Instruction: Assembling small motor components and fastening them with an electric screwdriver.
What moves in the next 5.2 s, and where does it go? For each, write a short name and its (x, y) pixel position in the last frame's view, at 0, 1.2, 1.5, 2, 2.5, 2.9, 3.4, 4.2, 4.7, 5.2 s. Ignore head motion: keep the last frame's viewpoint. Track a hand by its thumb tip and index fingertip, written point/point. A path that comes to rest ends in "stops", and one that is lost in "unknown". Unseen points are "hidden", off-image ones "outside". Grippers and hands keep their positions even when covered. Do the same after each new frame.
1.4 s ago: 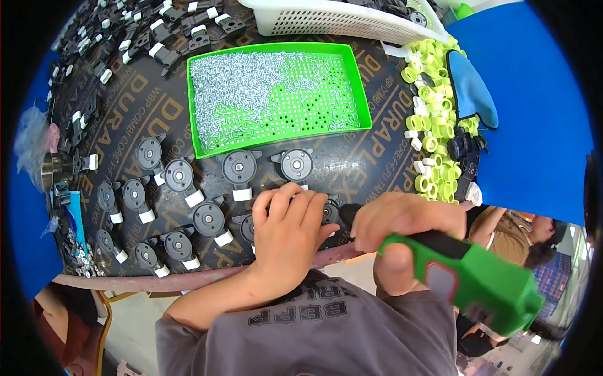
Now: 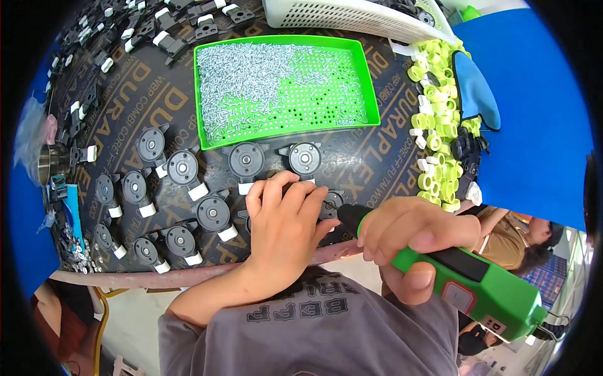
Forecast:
green electric screwdriver: (457, 280) (463, 114) (461, 126) (464, 297) (448, 298) (501, 178) (446, 106) (424, 250) (420, 181) (431, 115)
round black motor component with white tab: (246, 160) (246, 160) (246, 160) (246, 160) (246, 160) (246, 160) (254, 161) (273, 167) (276, 166) (287, 157)
left hand: (327, 224)/(322, 191) (331, 224)/(322, 192) (331, 226)/(322, 194) (330, 221)/(325, 189) (330, 222)/(324, 191) (303, 223)/(288, 184) (271, 199)/(252, 165) (276, 185)/(263, 150) (279, 183)/(267, 153) (295, 176)/(277, 142)
right hand: (402, 290)/(424, 239) (383, 77)/(398, 68) (401, 88)/(410, 73) (396, 289)/(429, 256) (376, 298)/(392, 265) (458, 113)/(455, 103) (383, 65)/(394, 59) (310, 216)/(340, 155) (293, 171)/(323, 126) (362, 80)/(372, 63)

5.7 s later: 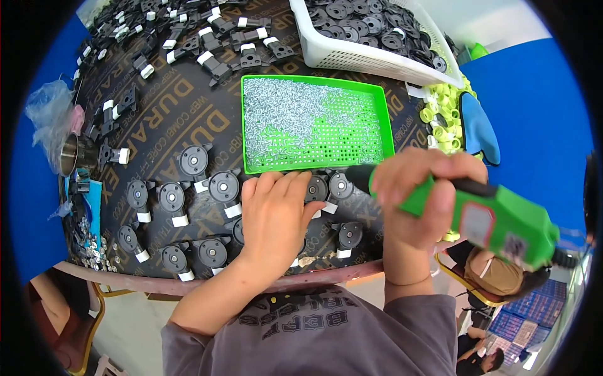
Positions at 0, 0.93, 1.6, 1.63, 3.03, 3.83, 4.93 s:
green electric screwdriver: (466, 211) (456, 237) (460, 241) (460, 241) (435, 251) (443, 164) (433, 235)
left hand: (318, 205)/(308, 174) (312, 204)/(310, 177) (316, 206)/(318, 196) (316, 206)/(318, 196) (310, 208)/(307, 173) (319, 211)/(312, 177) (317, 209)/(310, 177)
right hand: (431, 189)/(440, 162) (450, 254)/(437, 202) (469, 269)/(459, 216) (469, 268)/(459, 216) (359, 256)/(378, 215) (406, 133)/(413, 121) (339, 224)/(359, 195)

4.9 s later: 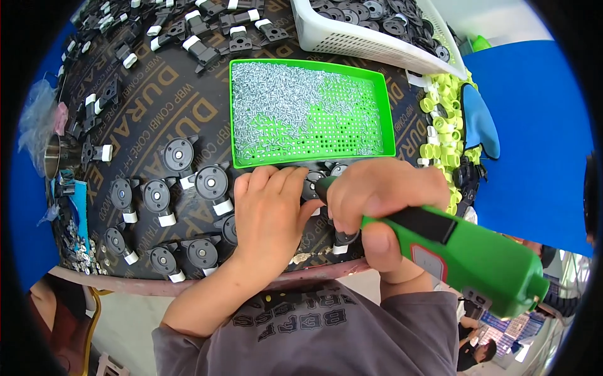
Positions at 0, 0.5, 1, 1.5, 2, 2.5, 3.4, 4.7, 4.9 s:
green electric screwdriver: (443, 246) (493, 182) (451, 151) (486, 220) (438, 280) (433, 281) (455, 169) (468, 243) (457, 152)
round black motor component with white tab: (341, 173) (368, 191) stops
round black motor component with white tab: (314, 185) (342, 205) stops
round black motor component with white tab: hidden hidden (295, 235) (311, 218) (311, 217) stops
left hand: (311, 204)/(304, 171) (338, 234)/(333, 191) (291, 249)/(287, 218) (309, 229)/(301, 198) (308, 230)/(303, 199) (307, 229)/(302, 199) (311, 229)/(296, 196) (309, 231)/(299, 200) (312, 231)/(300, 201)
right hand: (340, 231)/(362, 200) (439, 133)/(464, 113) (396, 119)/(412, 107) (450, 183)/(462, 154) (383, 299)/(403, 238) (358, 280)/(385, 239) (406, 133)/(421, 119) (429, 224)/(440, 180) (416, 119)/(426, 106)

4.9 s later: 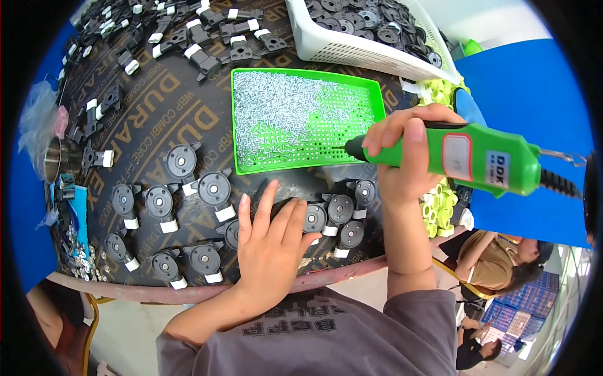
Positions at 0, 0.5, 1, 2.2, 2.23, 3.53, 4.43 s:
green electric screwdriver: (452, 153) (449, 157) (434, 306) (451, 162) (449, 159) (426, 279) (448, 149)
round black motor component with white tab: (312, 217) (317, 217) (313, 220) (322, 228) stops
round black motor component with white tab: (235, 234) (235, 234) (235, 234) hidden hidden (292, 215) (294, 215)
left hand: (313, 236)/(300, 206) (314, 236)/(300, 206) (313, 234)/(303, 203) (288, 254)/(265, 212) (290, 252)/(269, 211) (296, 229)/(290, 194) (303, 234)/(282, 189)
right hand: (413, 124)/(422, 111) (403, 126)/(414, 112) (381, 306)/(409, 271) (413, 133)/(428, 120) (407, 128)/(421, 114) (352, 279)/(384, 231) (406, 117)/(418, 106)

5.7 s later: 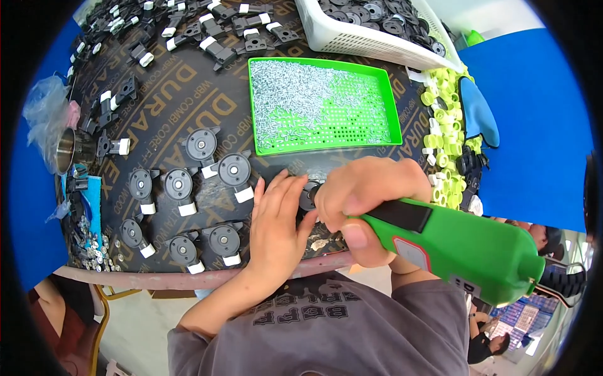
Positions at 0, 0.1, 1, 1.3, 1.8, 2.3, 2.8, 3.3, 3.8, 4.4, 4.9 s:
green electric screwdriver: (433, 240) (434, 235) (450, 126) (484, 169) (442, 268) (435, 258) (500, 197) (448, 130) (443, 132) (438, 258) (430, 240)
round black motor component with white tab: (309, 196) (311, 195) (312, 196) (313, 196) (315, 197) (313, 198) (333, 220) stops
round black motor component with white tab: (235, 169) (235, 169) (235, 169) (235, 169) (235, 169) (235, 169) (235, 169) (296, 203) (308, 208) stops
right hand: (330, 227)/(345, 198) (323, 215)/(339, 189) (407, 97)/(419, 87) (458, 135)/(462, 119) (367, 257)/(394, 223) (346, 248)/(366, 226) (473, 174)/(479, 147) (395, 102)/(408, 94) (391, 105)/(405, 97) (346, 233)/(365, 208) (338, 224)/(365, 198)

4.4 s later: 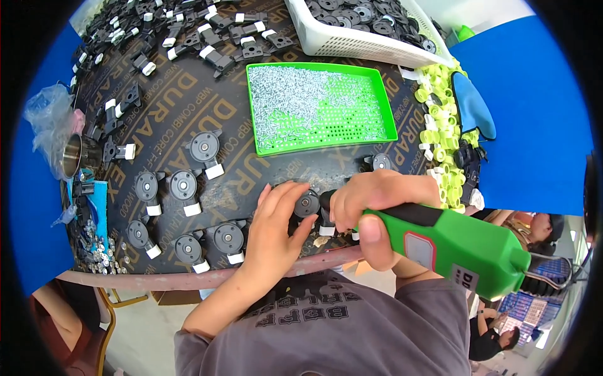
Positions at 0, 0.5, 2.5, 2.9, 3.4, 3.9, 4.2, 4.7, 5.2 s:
green electric screwdriver: (433, 240) (423, 222) (457, 136) (426, 121) (441, 267) (416, 278) (456, 243) (427, 107) (453, 138)
round black motor component with white tab: (228, 238) (228, 238) (228, 238) (228, 238) (228, 238) (228, 238) (228, 238) (236, 228) (288, 221)
left hand: (310, 217)/(305, 185) (309, 218)/(304, 187) (318, 218)/(303, 187) (317, 218)/(302, 186) (311, 217)/(302, 185) (310, 217)/(302, 185) (318, 219)/(303, 183) (236, 254)/(231, 217) (295, 236)/(290, 208)
right hand: (342, 221)/(358, 195) (334, 213)/(356, 185) (414, 103)/(420, 93) (380, 99)/(392, 87) (380, 267)/(413, 225) (339, 266)/(352, 247) (396, 238)/(417, 203) (380, 84)/(390, 78) (411, 104)/(421, 94)

